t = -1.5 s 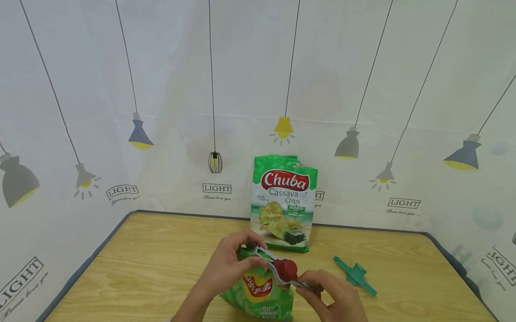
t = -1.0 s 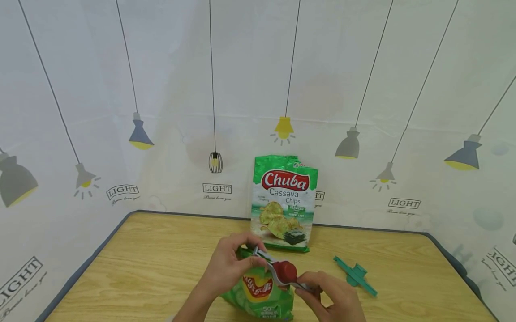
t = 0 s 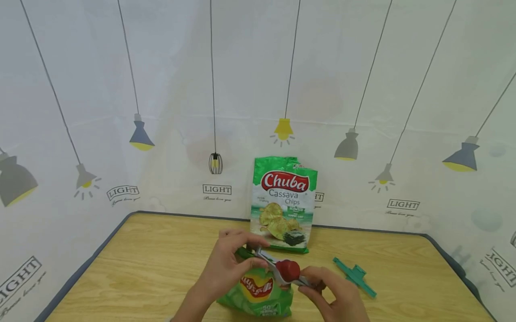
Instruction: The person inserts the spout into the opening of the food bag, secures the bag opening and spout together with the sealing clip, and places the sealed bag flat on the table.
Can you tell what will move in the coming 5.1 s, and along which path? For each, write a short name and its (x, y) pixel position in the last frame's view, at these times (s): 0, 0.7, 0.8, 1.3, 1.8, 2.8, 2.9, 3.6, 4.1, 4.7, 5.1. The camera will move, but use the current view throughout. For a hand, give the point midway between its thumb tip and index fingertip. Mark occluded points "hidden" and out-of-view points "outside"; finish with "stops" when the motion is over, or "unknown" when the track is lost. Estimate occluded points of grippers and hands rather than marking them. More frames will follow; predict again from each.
green Lay's chip bag: (258, 291) (260, 296) (261, 295) (263, 290) (266, 285) (259, 277) (256, 275) (219, 262) (196, 253) (178, 250) (176, 251)
gray sealing clip: (281, 275) (286, 272) (288, 270) (290, 267) (295, 265) (285, 241) (279, 238) (238, 221) (215, 213) (203, 211) (205, 216)
red spout: (289, 269) (293, 265) (294, 263) (298, 261) (302, 258) (288, 234) (284, 231) (241, 214) (217, 207) (205, 205) (207, 210)
left hand: (269, 248) (266, 250) (263, 247) (244, 257) (247, 300) (238, 299) (237, 298) (206, 287) (181, 277) (160, 268) (156, 263)
right hand: (299, 275) (309, 268) (309, 267) (311, 271) (316, 274) (288, 296) (284, 295) (245, 287) (219, 277) (198, 276) (193, 279)

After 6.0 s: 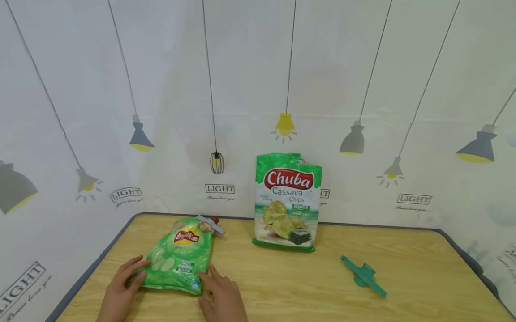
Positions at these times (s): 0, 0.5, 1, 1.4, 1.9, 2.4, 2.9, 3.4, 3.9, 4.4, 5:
teal sealing clip: (364, 276) (364, 276) (364, 276) (364, 276) (364, 276) (364, 276) (363, 276) (352, 276) (309, 290) (302, 290) (297, 290)
teal spout: (365, 274) (365, 274) (365, 274) (365, 274) (365, 274) (365, 274) (365, 273) (355, 275) (311, 287) (303, 287) (297, 287)
left hand: (154, 260) (143, 260) (185, 272) (233, 275) (264, 273) (272, 278) (274, 282) (275, 279) (272, 264) (277, 271) (278, 276)
right hand: (201, 278) (211, 277) (234, 295) (280, 294) (346, 289) (379, 279) (370, 281) (362, 277) (324, 285) (316, 285) (310, 285)

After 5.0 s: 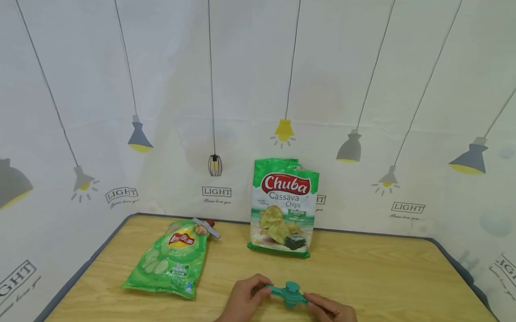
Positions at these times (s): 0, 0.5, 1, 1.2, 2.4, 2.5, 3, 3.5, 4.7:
teal sealing clip: (291, 295) (290, 296) (288, 298) (287, 298) (287, 302) (286, 301) (294, 307) (295, 311) (309, 291)
teal spout: (292, 292) (291, 293) (289, 296) (289, 296) (286, 309) (286, 309) (286, 308) (286, 312) (276, 291)
left hand: (273, 280) (270, 279) (269, 277) (268, 277) (271, 278) (271, 280) (280, 285) (289, 296) (277, 275)
right hand: (305, 291) (304, 291) (302, 296) (301, 296) (298, 302) (298, 302) (299, 300) (297, 301) (322, 288)

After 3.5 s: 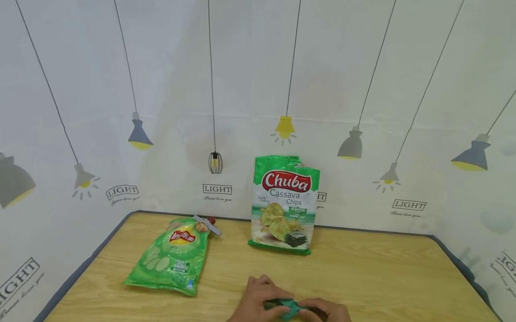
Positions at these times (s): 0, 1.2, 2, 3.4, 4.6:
teal sealing clip: (296, 308) (310, 289) (335, 282) (355, 280) (355, 280)
teal spout: (286, 309) (277, 288) (278, 296) (281, 308) (283, 307)
left hand: (289, 293) (278, 273) (280, 278) (259, 244) (266, 225)
right hand: (298, 298) (323, 286) (344, 285) (311, 277) (278, 293)

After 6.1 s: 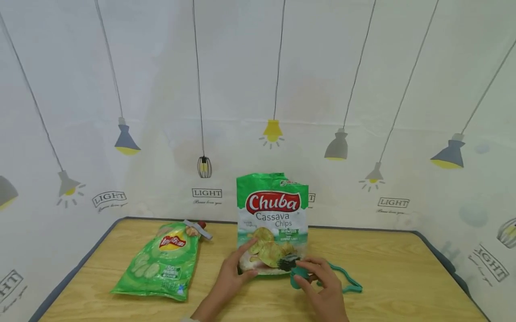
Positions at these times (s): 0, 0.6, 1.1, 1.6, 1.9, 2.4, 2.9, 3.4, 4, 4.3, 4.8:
Chuba cassava chip bag: (272, 224) (278, 246) (279, 261) (283, 265) (282, 266) (280, 266) (280, 269) stops
teal spout: (300, 277) (339, 248) (347, 235) (341, 228) (329, 232) (323, 234) (321, 240) stops
left hand: (258, 250) (258, 269) (256, 282) (258, 283) (258, 284) (258, 281) (253, 245) (299, 227) (308, 232) (311, 237) (309, 238)
right hand: (295, 263) (336, 238) (345, 226) (337, 225) (325, 230) (316, 231) (316, 234) (316, 237) (317, 238) (317, 238) (335, 234)

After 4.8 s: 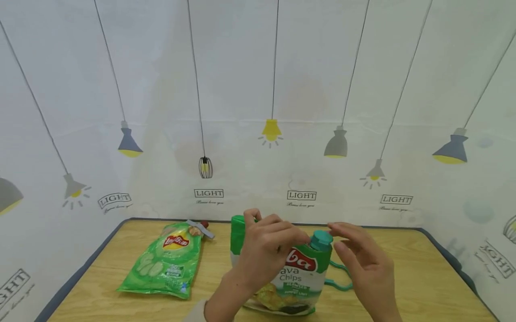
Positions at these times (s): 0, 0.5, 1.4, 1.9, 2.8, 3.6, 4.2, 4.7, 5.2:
teal sealing clip: (339, 277) (339, 277) (343, 277) (360, 250) (325, 257) (322, 264) (329, 269) (333, 270) (335, 272)
right hand: (332, 232) (349, 258) (353, 283) (378, 260) (356, 257) (338, 252) stops

